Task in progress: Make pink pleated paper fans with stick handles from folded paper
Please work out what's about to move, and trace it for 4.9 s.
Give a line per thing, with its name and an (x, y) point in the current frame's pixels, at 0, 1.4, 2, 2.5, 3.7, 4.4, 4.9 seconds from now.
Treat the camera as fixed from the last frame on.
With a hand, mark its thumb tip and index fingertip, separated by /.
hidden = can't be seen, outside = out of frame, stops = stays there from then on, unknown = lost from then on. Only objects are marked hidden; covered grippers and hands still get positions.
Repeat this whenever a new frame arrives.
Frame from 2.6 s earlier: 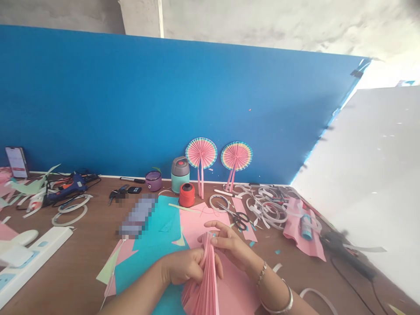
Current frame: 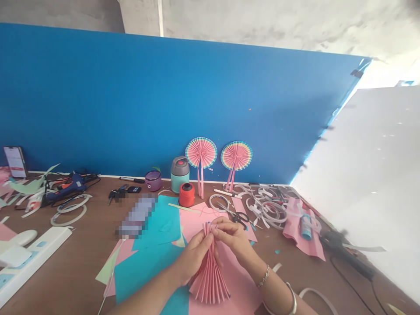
pink pleated paper: (210, 270) (210, 281) (212, 282) (224, 276) (221, 273) (215, 257) (215, 253)
left hand: (215, 232)/(216, 244) (213, 232)/(219, 251) (215, 236)/(227, 254) (224, 259)/(232, 249) (222, 243)/(227, 251) (225, 270)/(223, 259) (227, 266)/(225, 254)
right hand: (214, 231)/(211, 238) (218, 239)/(206, 235) (216, 235)/(207, 233) (225, 231)/(218, 230) (216, 231)/(214, 232) (219, 224)/(218, 225) (223, 220)/(219, 223)

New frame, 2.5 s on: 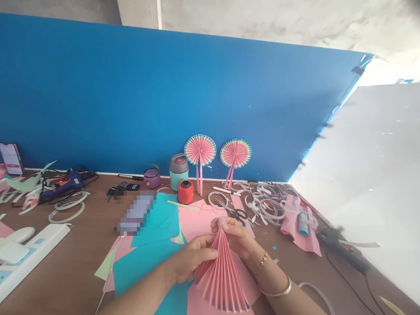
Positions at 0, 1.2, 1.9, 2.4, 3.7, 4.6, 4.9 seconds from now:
pink pleated paper: (222, 271) (219, 269) (213, 252) (213, 249) (223, 255) (217, 252) (216, 248)
left hand: (222, 255)/(230, 245) (220, 240)/(225, 247) (223, 266)/(221, 255) (225, 262)/(223, 250) (224, 255)/(227, 245) (224, 249)/(220, 251) (226, 257)/(231, 252)
right hand: (223, 227)/(216, 227) (214, 228)/(213, 229) (218, 221)/(216, 222) (221, 217)/(217, 220) (223, 216)/(220, 219) (218, 219)/(217, 223) (218, 219)/(217, 224)

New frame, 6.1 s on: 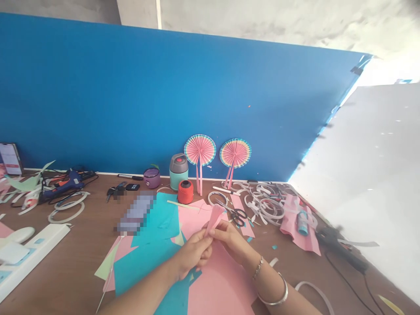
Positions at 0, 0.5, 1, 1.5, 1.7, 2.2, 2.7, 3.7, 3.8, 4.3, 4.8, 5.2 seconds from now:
pink pleated paper: (214, 221) (212, 224) (212, 216) (206, 219) (206, 219) (203, 220) (204, 220) (206, 219) stops
pink pleated paper: hidden hidden hidden hidden hidden (204, 232) (217, 248) stops
white tape roll: (218, 199) (218, 199) (218, 199) (218, 199) (218, 199) (218, 199) (218, 199) (218, 199) (218, 199) (217, 203) (227, 201) (232, 195)
black-handled scissors: (235, 214) (235, 214) (235, 214) (235, 214) (235, 214) (235, 214) (235, 214) (235, 214) (235, 214) (236, 212) (237, 210) (247, 219)
left hand: (215, 233)/(216, 240) (210, 231)/(209, 224) (200, 221)/(201, 220) (196, 221)/(198, 219) (197, 224)/(199, 218) (195, 220)/(196, 214) (194, 215)/(194, 212) (197, 218)/(196, 211) (197, 216)/(196, 213) (196, 216)/(193, 212) stops
right hand: (209, 233)/(206, 228) (221, 217)/(223, 222) (224, 215)/(225, 217) (216, 228)/(212, 205) (219, 223)/(214, 221) (220, 225)/(213, 222) (215, 229)/(212, 214) (218, 221)/(215, 222) (217, 221)/(215, 222) (221, 213)/(213, 213) (228, 208)/(227, 207) (243, 199)/(237, 198)

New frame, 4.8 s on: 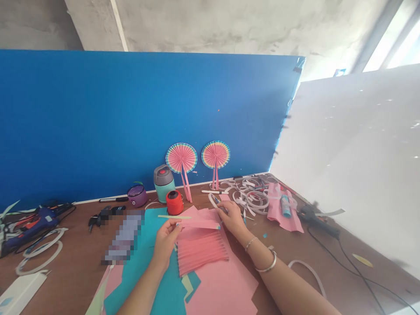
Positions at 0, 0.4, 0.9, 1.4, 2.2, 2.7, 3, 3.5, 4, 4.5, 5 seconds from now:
pink pleated paper: (199, 225) (200, 226) (199, 223) (199, 224) (198, 223) (200, 216) (199, 215) (197, 209) (198, 211) (198, 223) (197, 223)
white tape roll: (216, 202) (219, 195) (245, 186) (220, 193) (197, 214) (197, 231) (191, 241) (203, 228) (207, 233) (210, 236) (213, 238)
black-handled scissors: (223, 209) (230, 217) (250, 216) stops
left hand: (183, 223)/(183, 222) (184, 224)/(183, 219) (184, 222)/(183, 221) (183, 224)/(180, 222) (187, 221)/(192, 221) (184, 220)/(187, 221) (181, 222)/(184, 223) (184, 223)/(188, 224) (187, 225)/(190, 221) (192, 227)/(192, 219) (188, 224)/(188, 221)
right hand: (217, 209)/(216, 208) (229, 197)/(224, 197) (243, 193)/(242, 192) (231, 197)/(227, 196) (212, 215)/(205, 217) (212, 244)/(200, 240) (197, 264)/(190, 237) (202, 247)/(194, 223) (206, 226)/(202, 231) (207, 227)/(205, 234) (211, 231)/(211, 235)

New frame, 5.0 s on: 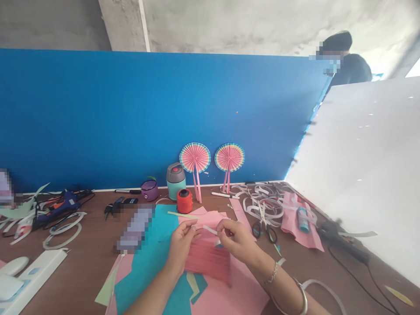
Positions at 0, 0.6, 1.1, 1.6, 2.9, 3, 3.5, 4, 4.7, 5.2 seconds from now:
white tape roll: (223, 242) (225, 250) (225, 249) (225, 250) (228, 238) (228, 238) hidden hidden hidden (230, 227)
left hand: (198, 224)/(198, 221) (205, 230)/(205, 225) (206, 233)/(208, 227) (206, 234)/(208, 228) (202, 228)/(202, 227) (199, 226)/(200, 224) (197, 223)/(196, 219) (198, 224)/(197, 220) (201, 228)/(201, 222) (203, 231)/(202, 224)
right hand: (221, 235)/(220, 239) (216, 232)/(219, 240) (218, 234)/(220, 241) (218, 235)/(219, 241) (221, 228)/(215, 224) (223, 226)/(219, 217) (227, 220)/(226, 222) stops

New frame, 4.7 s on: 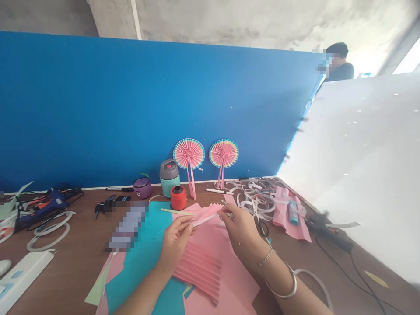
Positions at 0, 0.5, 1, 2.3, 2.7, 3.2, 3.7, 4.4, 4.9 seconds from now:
pink pleated paper: (205, 216) (205, 219) (205, 224) (194, 222) (191, 220) stops
white tape roll: hidden (223, 222) (220, 226) (213, 228) (212, 229) (212, 225) (217, 223) (218, 219) (215, 219)
left hand: (195, 224)/(194, 218) (196, 227)/(196, 220) (198, 230)/(198, 221) (195, 223)/(194, 208) (189, 218)/(195, 210) (187, 217)/(190, 207) (185, 219)/(187, 208) (189, 223)/(187, 209) (184, 222)/(185, 208)
right hand: (223, 213)/(221, 214) (221, 213)/(220, 216) (216, 217)/(217, 223) (208, 221)/(209, 227) (207, 224)/(206, 227) (211, 223)/(208, 215) (215, 222)/(209, 215) (217, 217)/(213, 215) (217, 216)/(212, 216)

